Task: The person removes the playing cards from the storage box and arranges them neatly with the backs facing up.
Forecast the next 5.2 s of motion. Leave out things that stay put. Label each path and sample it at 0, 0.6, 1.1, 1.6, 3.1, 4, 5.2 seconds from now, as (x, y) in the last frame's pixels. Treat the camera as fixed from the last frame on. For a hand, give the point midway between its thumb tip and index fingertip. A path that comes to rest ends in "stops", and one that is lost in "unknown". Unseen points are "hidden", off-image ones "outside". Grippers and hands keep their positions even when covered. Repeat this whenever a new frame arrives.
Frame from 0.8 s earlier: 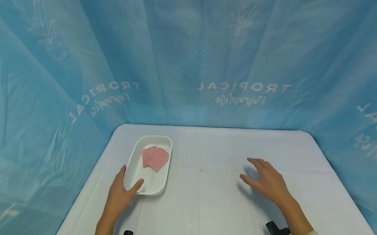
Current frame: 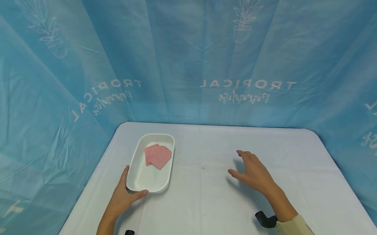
right hand: (233, 161) (224, 158) (210, 157) (191, 155) (162, 157) (159, 158) (159, 163)

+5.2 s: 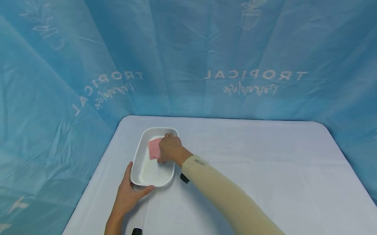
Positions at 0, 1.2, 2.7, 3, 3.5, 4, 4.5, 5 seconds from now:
red-backed playing card: hidden (159, 150) (159, 149) (165, 144) (170, 144) (178, 138) (185, 140) (188, 146)
right hand: (163, 158) (163, 157) (157, 148) (162, 144) (170, 143) (178, 138) (186, 140) (190, 145)

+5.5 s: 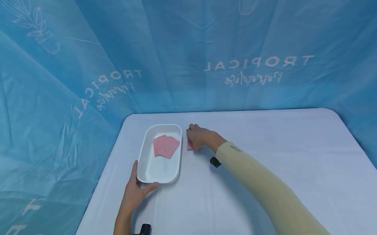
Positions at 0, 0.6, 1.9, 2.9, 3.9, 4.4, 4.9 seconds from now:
red-backed playing card: (191, 143) (193, 143) (200, 142) stops
right hand: (192, 142) (194, 143) (191, 140) (173, 137) (169, 153) (168, 156) (167, 156)

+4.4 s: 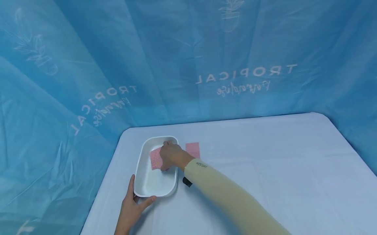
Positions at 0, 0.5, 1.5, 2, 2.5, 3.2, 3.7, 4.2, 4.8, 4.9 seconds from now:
red-backed playing card: hidden hidden (159, 160) (159, 159) (159, 160) (159, 161) (159, 157) (164, 152) (171, 151) (173, 149)
right hand: (165, 166) (164, 167) (164, 163) (163, 162) (161, 161) (159, 159) (161, 156) (165, 151) (173, 149) (174, 150)

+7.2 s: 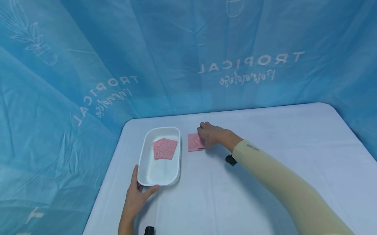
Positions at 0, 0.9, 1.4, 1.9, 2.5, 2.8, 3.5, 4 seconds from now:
red-backed playing card: (202, 142) (209, 142) stops
right hand: (204, 141) (210, 141) (208, 141) (200, 135) (190, 134) (185, 135) (171, 142) (167, 148)

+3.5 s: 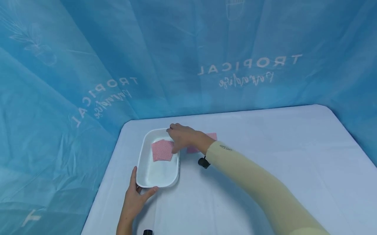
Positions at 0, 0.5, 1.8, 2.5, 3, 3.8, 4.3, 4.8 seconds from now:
right hand: (170, 143) (166, 149) (167, 157) (167, 157) (167, 156) (164, 149) (163, 148) (167, 146)

